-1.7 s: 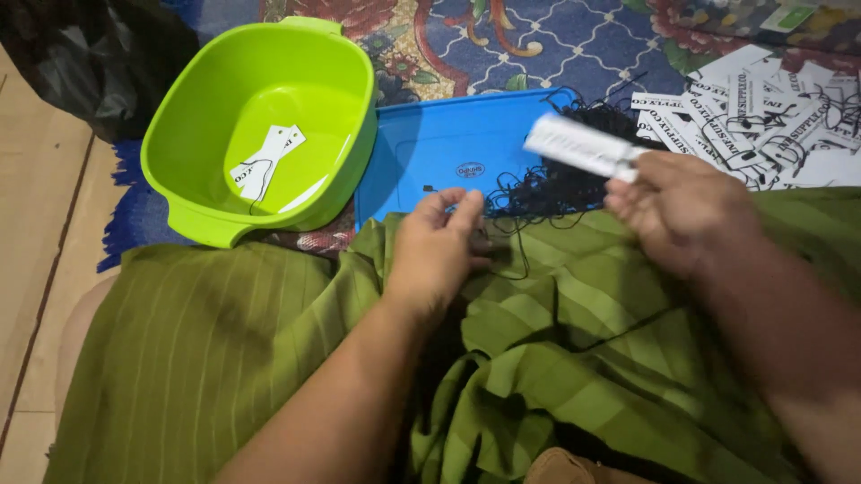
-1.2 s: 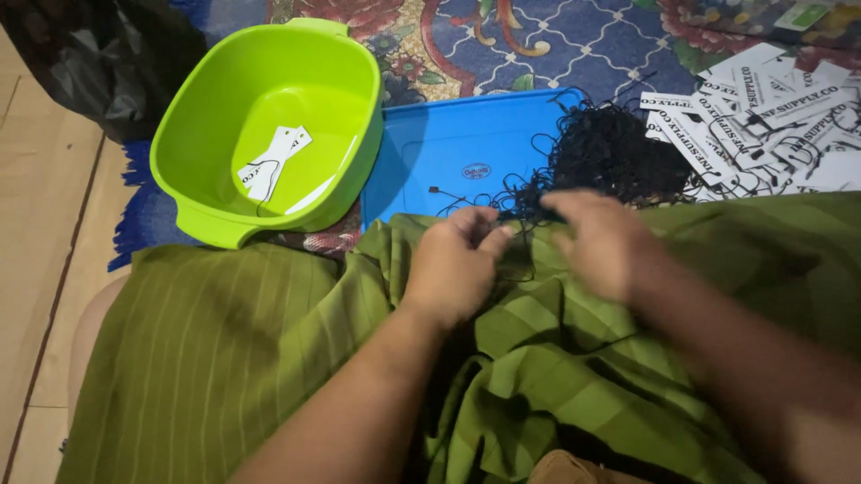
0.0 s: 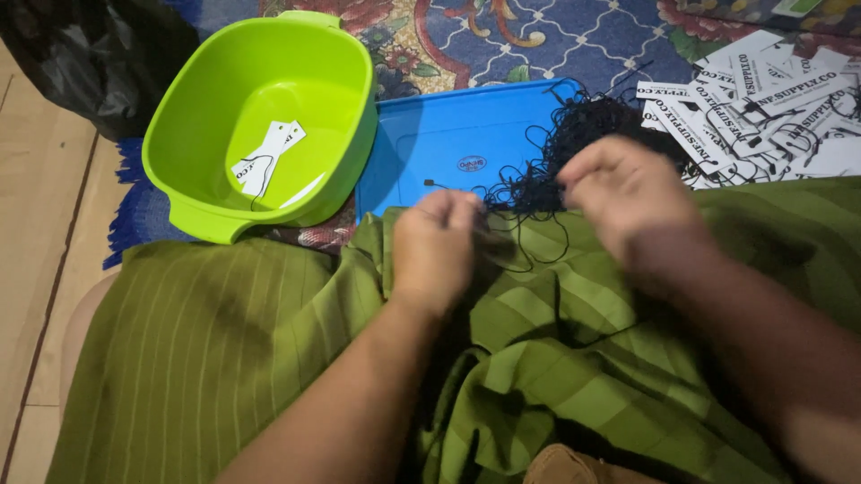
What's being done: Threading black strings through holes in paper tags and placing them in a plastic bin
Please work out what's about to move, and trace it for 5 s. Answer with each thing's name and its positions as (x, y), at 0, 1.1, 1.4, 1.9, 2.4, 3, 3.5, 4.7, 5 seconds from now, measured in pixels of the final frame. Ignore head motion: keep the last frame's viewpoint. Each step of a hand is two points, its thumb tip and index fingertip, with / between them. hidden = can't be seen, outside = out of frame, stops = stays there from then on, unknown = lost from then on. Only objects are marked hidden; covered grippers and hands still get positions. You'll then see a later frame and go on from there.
white printed paper tag: (303, 191) (303, 191) (303, 191) (339, 166) (298, 85) (513, 242) (509, 243) (527, 263) (488, 260)
black string with clasp: (518, 196) (515, 203) (551, 217) (558, 216) (566, 204) (520, 212) (519, 208) (526, 200) (498, 233)
left hand: (471, 203)/(483, 220) (487, 205)/(486, 218) (445, 186)/(435, 183) (320, 197)/(306, 174) (318, 135)/(313, 132) (517, 231)/(533, 221) (505, 233)/(528, 202) (527, 226)/(526, 191) (490, 234)/(502, 226)
right hand: (577, 192)/(567, 179) (550, 207)/(541, 201) (565, 218)/(563, 223) (573, 224)/(567, 217) (578, 208)/(581, 218) (534, 207)/(538, 205) (536, 202)/(543, 201) (530, 219)/(520, 225) (565, 167)/(569, 177)

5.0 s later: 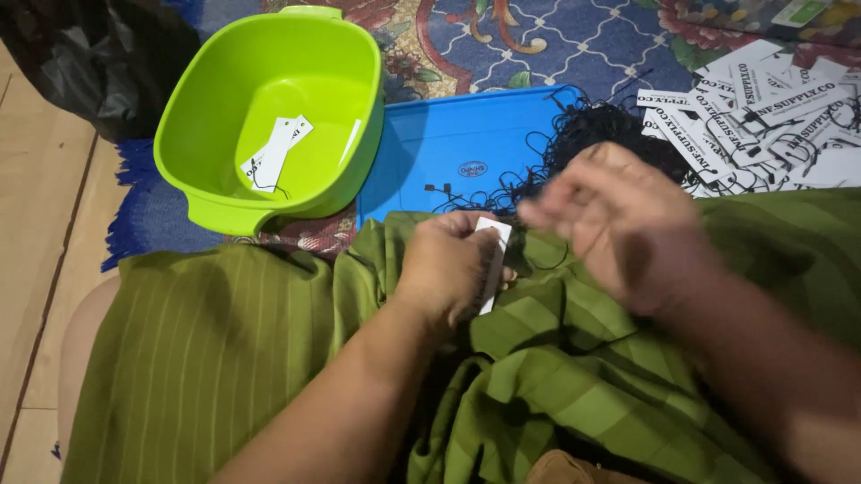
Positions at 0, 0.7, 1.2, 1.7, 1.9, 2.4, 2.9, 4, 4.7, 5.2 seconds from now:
white printed paper tag: (491, 263) (501, 260) (498, 237) (506, 247) (510, 252) (502, 251) (504, 236) (494, 271) (515, 264) (498, 233)
black string with clasp: (500, 237) (523, 221) (518, 220) (519, 212) (519, 209) (525, 209) (524, 205) (537, 223) (531, 213) (508, 215)
left hand: (493, 238)/(504, 230) (508, 218)/(519, 218) (506, 209)/(511, 214) (509, 199)/(524, 198) (517, 201)/(523, 195) (508, 215)/(517, 201) (536, 231)/(513, 208) (531, 238)/(520, 216) (526, 223)/(524, 214) (507, 223)/(502, 215)
right hand: (568, 171)/(571, 181) (541, 230)/(533, 227) (528, 237)/(522, 237) (522, 226)/(513, 237) (528, 226)/(523, 247) (541, 218)/(533, 225) (545, 212)/(531, 212) (536, 234)/(532, 232) (538, 222)/(527, 225) (535, 228)/(532, 235)

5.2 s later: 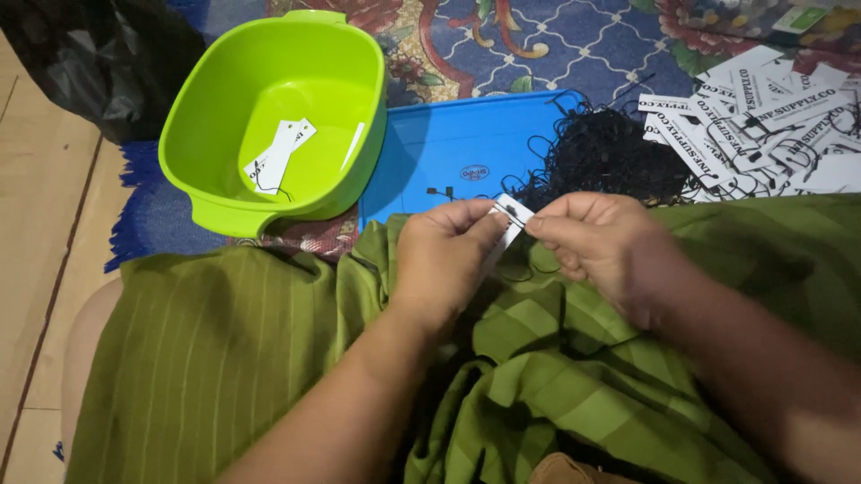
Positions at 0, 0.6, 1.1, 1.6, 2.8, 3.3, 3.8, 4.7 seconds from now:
white printed paper tag: (502, 231) (514, 227) (525, 226) (536, 231) hidden hidden hidden hidden
black string with clasp: (511, 214) (522, 209) (536, 213) (555, 223) hidden hidden hidden hidden
black string with clasp: hidden hidden hidden hidden hidden (512, 231) (507, 201) (526, 234)
left hand: (510, 222)/(506, 214) (531, 226)/(518, 207) (523, 232)/(529, 228) (521, 254)/(528, 210) (514, 270)/(511, 229) (497, 247)/(501, 250) (405, 199)/(416, 198) (502, 241)/(505, 242)
right hand: (539, 227)/(536, 234) (536, 227)/(532, 230) (545, 223)/(534, 218) (564, 212)/(553, 204) (557, 236)/(542, 235) (543, 236)/(530, 231) (605, 208)/(607, 206) (547, 235)/(540, 235)

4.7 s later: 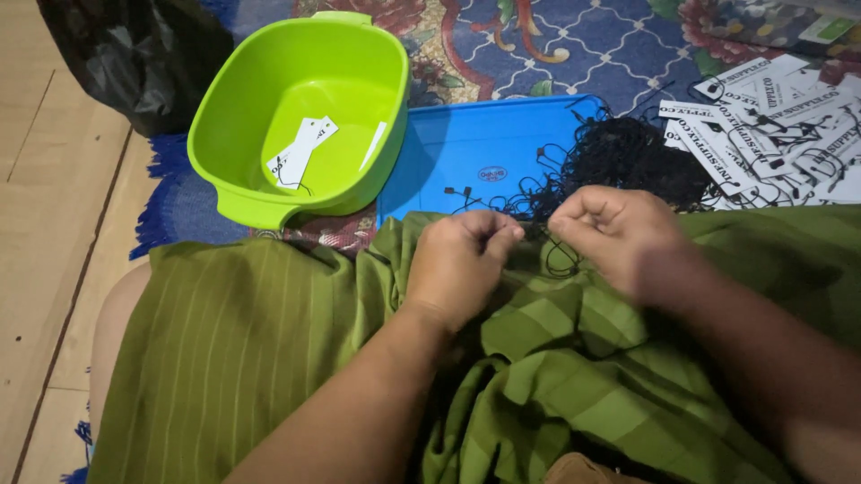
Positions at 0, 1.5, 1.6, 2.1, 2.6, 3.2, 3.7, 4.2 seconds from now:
white printed paper tag: (373, 144) (374, 165) (379, 144) (376, 141) (337, 117) (519, 151) (542, 193) (543, 198)
white printed paper tag: (299, 153) hidden (353, 177) (353, 163) (347, 166) (339, 172) stops
lime green plastic bin: (299, 121) (298, 118) (297, 121) (289, 115) (282, 114) (305, 122) stops
left hand: (511, 237)/(514, 239) (342, 197)/(326, 202) (355, 198)/(327, 197) (369, 189)/(333, 162) (348, 167)/(335, 165) (503, 208)/(506, 214) (522, 254)/(540, 255) (519, 252)/(534, 251)
right hand: (557, 233)/(549, 233) (557, 242)/(547, 239) (557, 242)/(547, 238) (560, 245)/(548, 244) (560, 242)/(552, 246) (553, 231)/(547, 227) (552, 248)/(559, 253) (546, 255)/(548, 255)

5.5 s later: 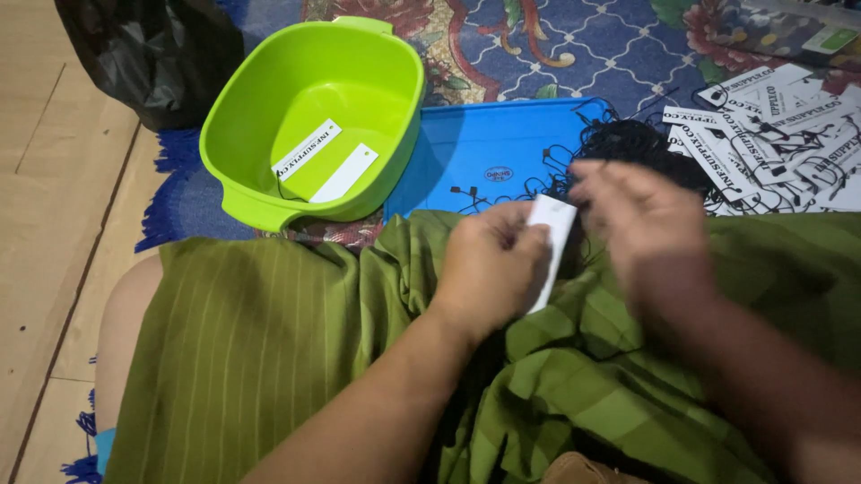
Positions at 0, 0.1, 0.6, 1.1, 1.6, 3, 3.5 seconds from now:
white printed paper tag: (546, 251) (509, 255) (518, 244) (529, 231) (510, 236) (517, 256) (529, 229)
black string with clasp: (519, 213) (517, 210) (531, 228) (536, 228) (517, 225) (529, 221) (535, 225)
left hand: (536, 237)/(542, 218) (498, 238)/(500, 220) (515, 239)/(523, 226) (521, 223)/(531, 230) (496, 217)/(513, 222) (518, 221)/(516, 226) (525, 222)/(538, 238)
right hand: (593, 184)/(581, 179) (619, 176)/(609, 181) (549, 253)/(534, 245) (552, 242)/(540, 243) (545, 249)/(529, 237) (551, 234)/(540, 227) (543, 243)/(535, 240)

